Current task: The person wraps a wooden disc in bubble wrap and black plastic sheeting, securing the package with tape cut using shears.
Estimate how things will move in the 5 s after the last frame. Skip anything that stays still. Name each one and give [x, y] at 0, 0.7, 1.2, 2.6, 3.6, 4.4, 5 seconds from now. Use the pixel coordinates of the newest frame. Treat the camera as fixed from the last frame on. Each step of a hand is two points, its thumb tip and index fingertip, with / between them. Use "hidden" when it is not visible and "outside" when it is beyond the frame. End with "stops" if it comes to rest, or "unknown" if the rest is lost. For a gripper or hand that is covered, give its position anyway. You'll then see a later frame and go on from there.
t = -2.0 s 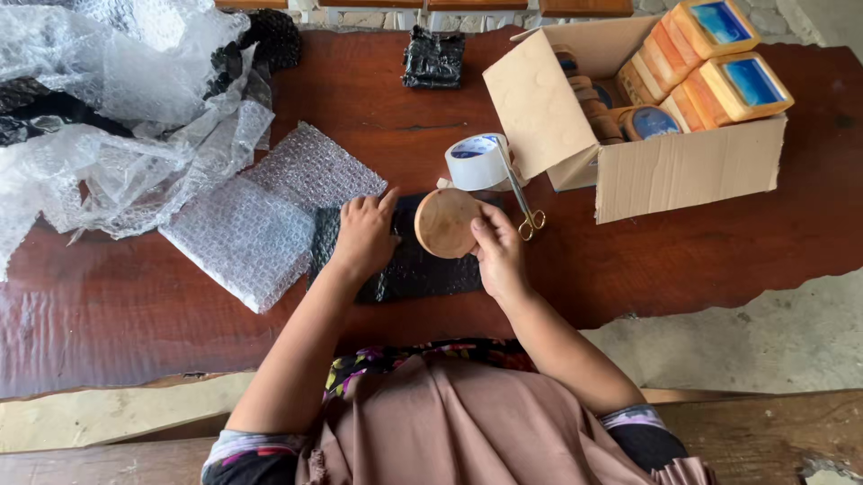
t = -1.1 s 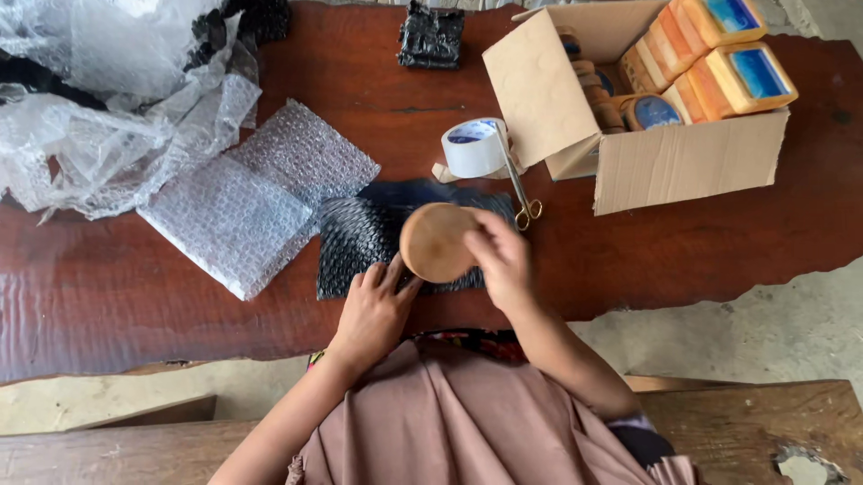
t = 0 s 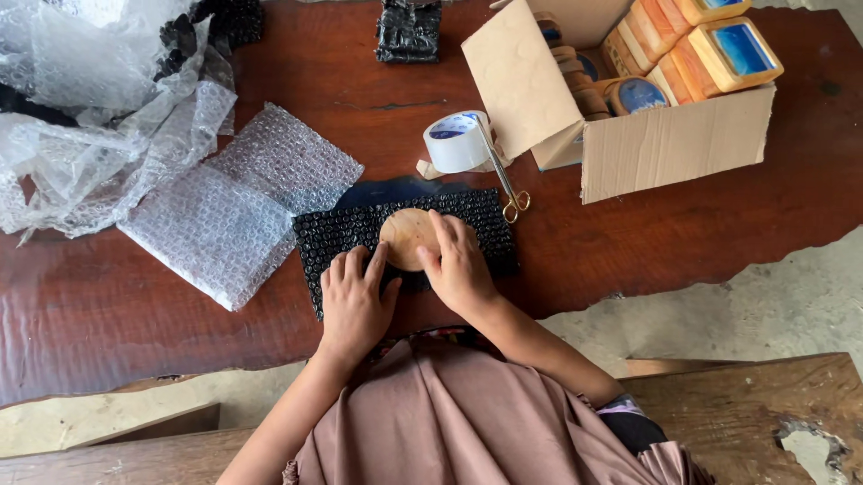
round wooden disc: [411, 238] [412, 239] [386, 233] hidden hidden hidden hidden
left hand: [398, 283]/[382, 245] [397, 284]/[387, 244] [396, 284]/[386, 242] [394, 287]/[381, 242] [395, 277]/[379, 222] [395, 258]/[402, 226] [354, 223]/[351, 206]
right hand: [422, 247]/[431, 211] [486, 252]/[506, 245] [395, 248]/[400, 245] [414, 250]/[405, 227] [409, 257]/[399, 211] [411, 263]/[395, 209] [416, 245]/[388, 201]

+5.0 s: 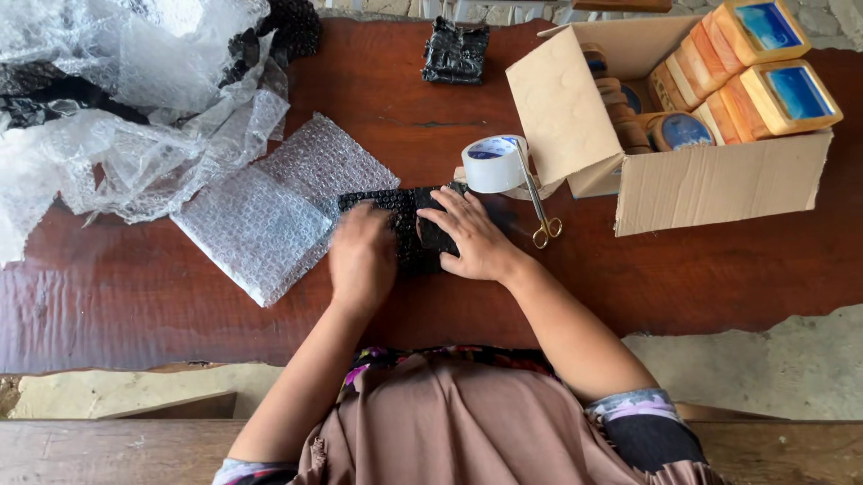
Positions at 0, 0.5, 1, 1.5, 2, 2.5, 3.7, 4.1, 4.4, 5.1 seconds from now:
black bubble wrap sheet: [406, 229] [412, 229] [464, 219] [480, 212] [487, 215] [482, 200] [517, 207] [540, 222] stops
gold-handled scissors: [535, 199] [535, 199] [535, 199] [535, 199] [535, 199] [535, 199] [535, 199] [549, 196] [543, 193] [554, 212]
left hand: [385, 232]/[385, 216] [361, 218]/[348, 216] [450, 211]/[443, 211] [455, 223]/[458, 214] [454, 239]/[457, 217] [460, 244]/[463, 219] [463, 240]/[470, 202] [495, 183]/[491, 154] [505, 181]/[496, 160] [516, 200]/[503, 184]
right hand: [443, 259]/[421, 214] [440, 261]/[421, 214] [437, 241]/[430, 204] [460, 203]/[467, 183] [478, 205]/[486, 209] [465, 218]/[471, 216] [536, 190]/[540, 194] [557, 230]/[559, 203] [545, 239]/[549, 215] [548, 167]/[538, 157]

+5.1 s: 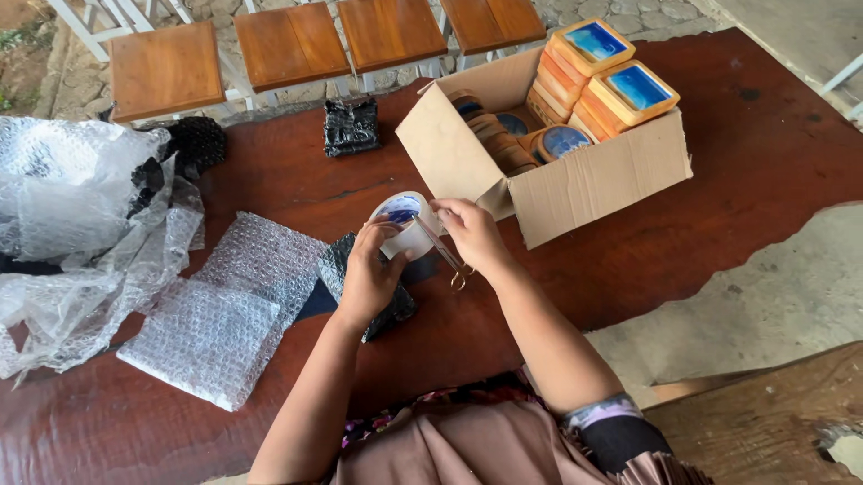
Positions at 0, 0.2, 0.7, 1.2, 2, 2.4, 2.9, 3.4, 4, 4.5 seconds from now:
roll of clear tape: [406, 225] [405, 226] [409, 233] [412, 236] [411, 236] [413, 236] [408, 234] [429, 255] [447, 244] [449, 248]
gold-handled scissors: [444, 252] [441, 253] [448, 257] [448, 268] [417, 247] [442, 268] [473, 256] [453, 251] [490, 223] [480, 228]
left hand: [414, 248]/[399, 237] [413, 250]/[398, 240] [416, 254]/[402, 242] [424, 250]/[410, 231] [417, 242]/[411, 250] [417, 239]/[411, 246] [384, 226]/[387, 235] [409, 242]/[410, 250] [379, 259]/[382, 263] [388, 249]/[387, 254]
right hand: [440, 210]/[430, 204] [435, 210]/[432, 206] [449, 211]/[445, 217] [443, 223]/[443, 229] [431, 268]/[428, 243] [464, 313]/[468, 279] [455, 299]/[472, 283] [455, 248]/[457, 242] [473, 236]/[482, 229] [474, 264]/[494, 255]

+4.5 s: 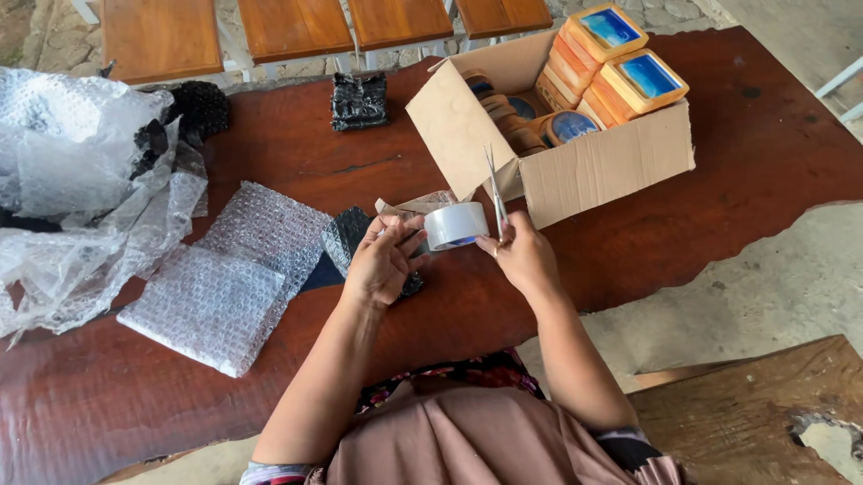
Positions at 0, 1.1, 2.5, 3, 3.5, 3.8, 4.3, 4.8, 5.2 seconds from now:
roll of clear tape: [456, 225] [455, 222] [457, 220] [461, 219] [458, 216] [454, 207] stops
gold-handled scissors: [498, 199] [433, 256] [464, 213] [471, 211] [467, 213] [472, 202] [479, 206] [480, 200] [483, 207]
small piece of clear tape: hidden hidden [416, 220] [423, 210] [440, 209] [436, 222] [433, 225] [428, 221] [427, 252]
left hand: [398, 221]/[397, 226] [397, 219]/[397, 225] [409, 212]/[410, 219] [439, 202]/[434, 214] [455, 206]/[452, 207] [452, 217]/[442, 220] [452, 222]/[446, 225] [438, 224]/[435, 233] [427, 250]/[425, 257]
right hand: [482, 240]/[502, 232] [441, 283]/[440, 304] [479, 251]/[497, 224] [490, 253]/[505, 225] [473, 246]/[490, 221] [474, 248]/[496, 222] [488, 243]/[492, 225] [483, 239]/[484, 225] [440, 251]/[436, 250]

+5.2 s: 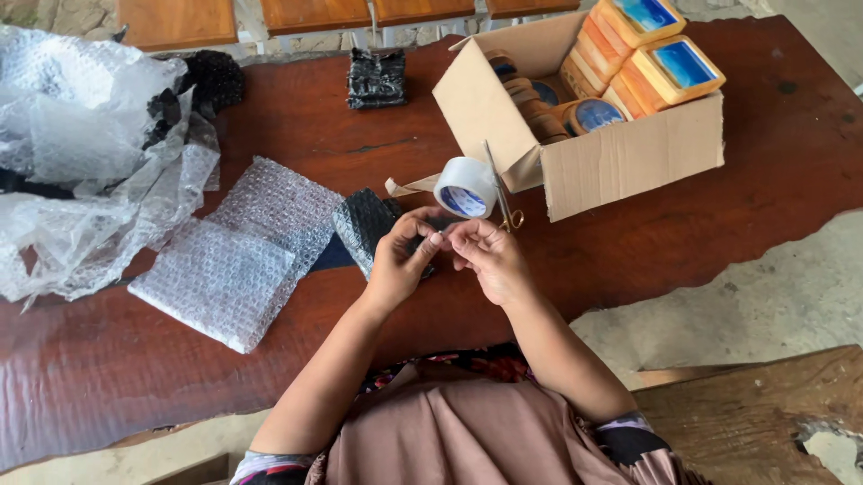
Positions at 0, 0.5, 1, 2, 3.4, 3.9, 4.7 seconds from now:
black bubble wrap sheet: [369, 229] [381, 234] [386, 242] [384, 239] [386, 237] [393, 239] [392, 261]
small piece of clear tape: [441, 237] [446, 218] [419, 219] [431, 219] [453, 224] [452, 219] [432, 226]
left hand: [441, 235]/[439, 242] [403, 259]/[385, 249] [415, 289]/[371, 225] [421, 278]/[383, 237] [428, 303]/[402, 248] [408, 242]/[402, 243] [394, 240]/[394, 224]
right hand: [454, 237]/[450, 235] [452, 216]/[446, 223] [429, 219]/[407, 225] [436, 225]/[405, 202] [460, 221]/[427, 199] [461, 217]/[432, 200] [445, 233]/[426, 203]

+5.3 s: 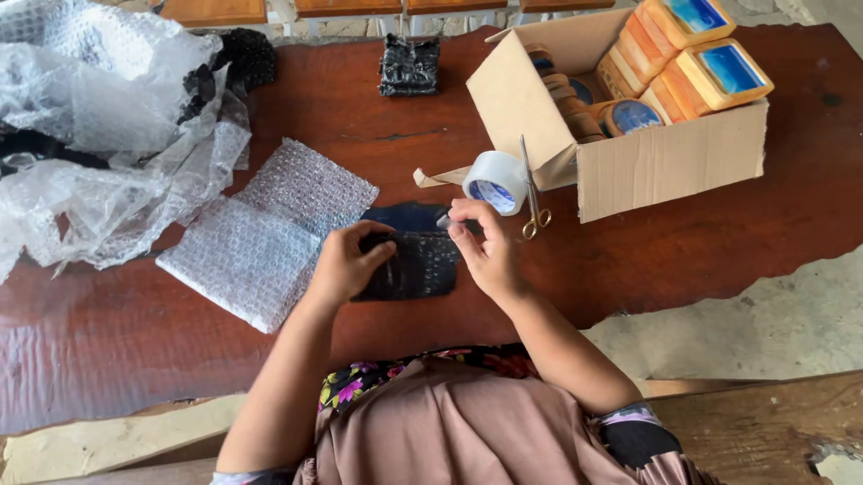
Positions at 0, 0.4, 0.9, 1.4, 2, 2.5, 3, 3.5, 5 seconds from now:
black bubble wrap sheet: [406, 264] [416, 311] [394, 358] [385, 353] [393, 242] [409, 241] [425, 235] [440, 209] [407, 198]
small piece of clear tape: [446, 221] [414, 265] [409, 301] [405, 301] hidden hidden hidden hidden hidden
left hand: [393, 249]/[394, 235] [411, 275]/[415, 272] [410, 307]/[423, 303] [406, 307]/[419, 307] [404, 192]/[423, 190] [408, 196]/[421, 201] [418, 203]/[430, 183] [430, 186]/[426, 165] [387, 177]/[386, 176]
right hand: [450, 228]/[453, 217] [427, 265]/[441, 214] [419, 304]/[403, 312] [427, 306]/[408, 315] [424, 198]/[400, 200] [429, 202]/[406, 200] [432, 190]/[419, 174] [451, 179]/[441, 173] [441, 184]/[432, 188]

